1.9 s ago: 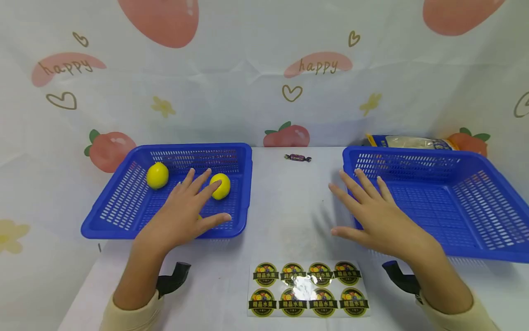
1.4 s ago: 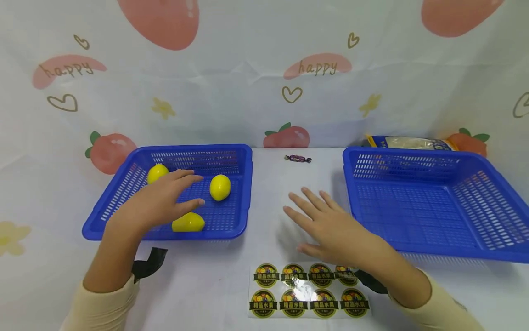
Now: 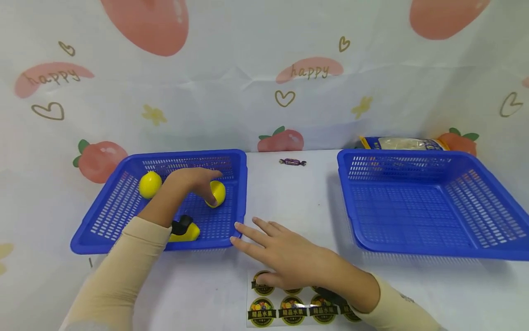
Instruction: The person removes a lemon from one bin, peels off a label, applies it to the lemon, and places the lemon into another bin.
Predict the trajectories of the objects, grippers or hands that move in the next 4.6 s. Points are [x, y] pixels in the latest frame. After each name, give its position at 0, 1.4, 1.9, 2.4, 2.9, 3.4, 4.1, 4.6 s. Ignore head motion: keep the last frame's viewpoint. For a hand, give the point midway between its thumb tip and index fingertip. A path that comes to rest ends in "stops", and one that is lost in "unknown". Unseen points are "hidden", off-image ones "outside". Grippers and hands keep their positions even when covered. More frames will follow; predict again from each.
yellow lemon: [215, 194] [216, 195] [212, 187] [215, 181] [234, 188] [261, 212] [290, 234] [278, 227]
left hand: [215, 190] [215, 198] [211, 192] [218, 185] [239, 193] [263, 217] [292, 233] [277, 225]

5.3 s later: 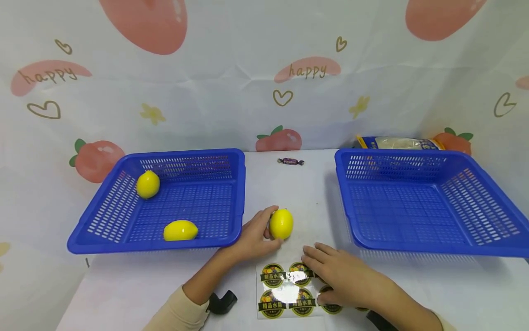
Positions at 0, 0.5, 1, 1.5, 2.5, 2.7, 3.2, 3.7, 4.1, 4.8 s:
round black and gold fruit label: [273, 276] [276, 274] [275, 273] [275, 273] [276, 274] [279, 271] [279, 248] [279, 237] [277, 225] [279, 218]
left hand: [278, 225] [276, 225] [271, 262] [270, 271] [270, 271] [272, 267] [275, 244] [270, 229] [268, 220] [273, 214]
right hand: [308, 282] [305, 275] [305, 272] [306, 273] [307, 273] [307, 273] [307, 273] [295, 248] [288, 231] [280, 226]

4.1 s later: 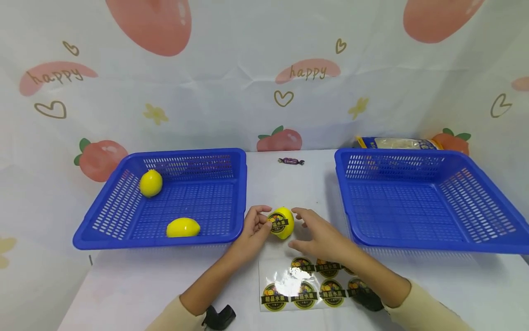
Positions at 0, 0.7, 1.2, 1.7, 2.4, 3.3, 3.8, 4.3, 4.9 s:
right hand: [289, 229] [281, 224] [281, 224] [280, 225] [282, 225] [283, 224] [282, 224] [282, 219] [283, 214]

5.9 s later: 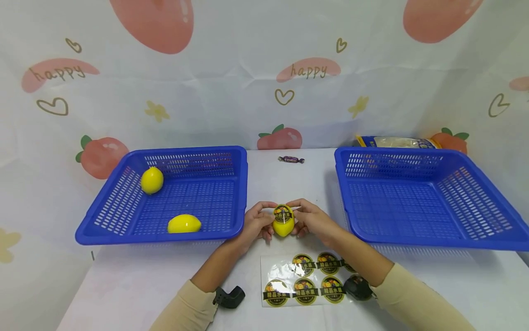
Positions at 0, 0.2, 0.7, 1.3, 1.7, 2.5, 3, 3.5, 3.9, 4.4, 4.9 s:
yellow lemon: [283, 222] [283, 221] [283, 221] [283, 221] [284, 221] [284, 222] [284, 222] [284, 222] [285, 221] [295, 218] [331, 193]
round black and gold fruit label: [283, 214] [282, 215] [282, 214] [282, 214] [283, 215] [283, 216] [283, 215] [283, 216] [284, 215] [294, 212] [331, 186]
left hand: [274, 213] [273, 213] [273, 213] [273, 214] [275, 218] [282, 222] [282, 222] [283, 224] [285, 223] [295, 220] [333, 194]
right hand: [288, 210] [288, 212] [288, 213] [288, 212] [289, 212] [289, 214] [293, 221] [364, 239] [459, 233] [461, 239] [462, 238]

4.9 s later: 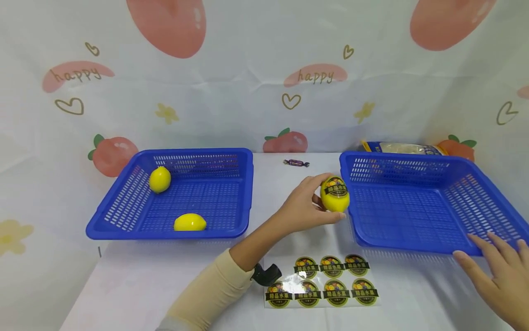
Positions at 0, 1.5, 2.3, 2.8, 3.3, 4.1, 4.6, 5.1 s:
yellow lemon: [335, 196] [370, 209] [369, 211] [370, 211] [368, 210] stops
round black and gold fruit label: [336, 188] [374, 202] hidden hidden hidden [364, 201] stops
left hand: [337, 196] [374, 207] [371, 211] [372, 212] [384, 199] [281, 190] [194, 149] [161, 173]

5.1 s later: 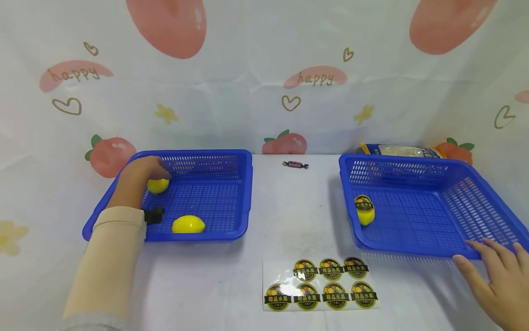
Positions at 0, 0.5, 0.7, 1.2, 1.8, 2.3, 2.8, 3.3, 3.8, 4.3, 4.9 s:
yellow lemon: [158, 182] [162, 187] [168, 191] [168, 194] [167, 193] [177, 185] [187, 178] [203, 169] [217, 165] [244, 172] [281, 189]
left hand: [159, 174] [160, 181] [165, 188] [168, 192] [168, 189] [188, 183] [193, 174] [205, 162] [212, 155] [241, 163] [282, 182]

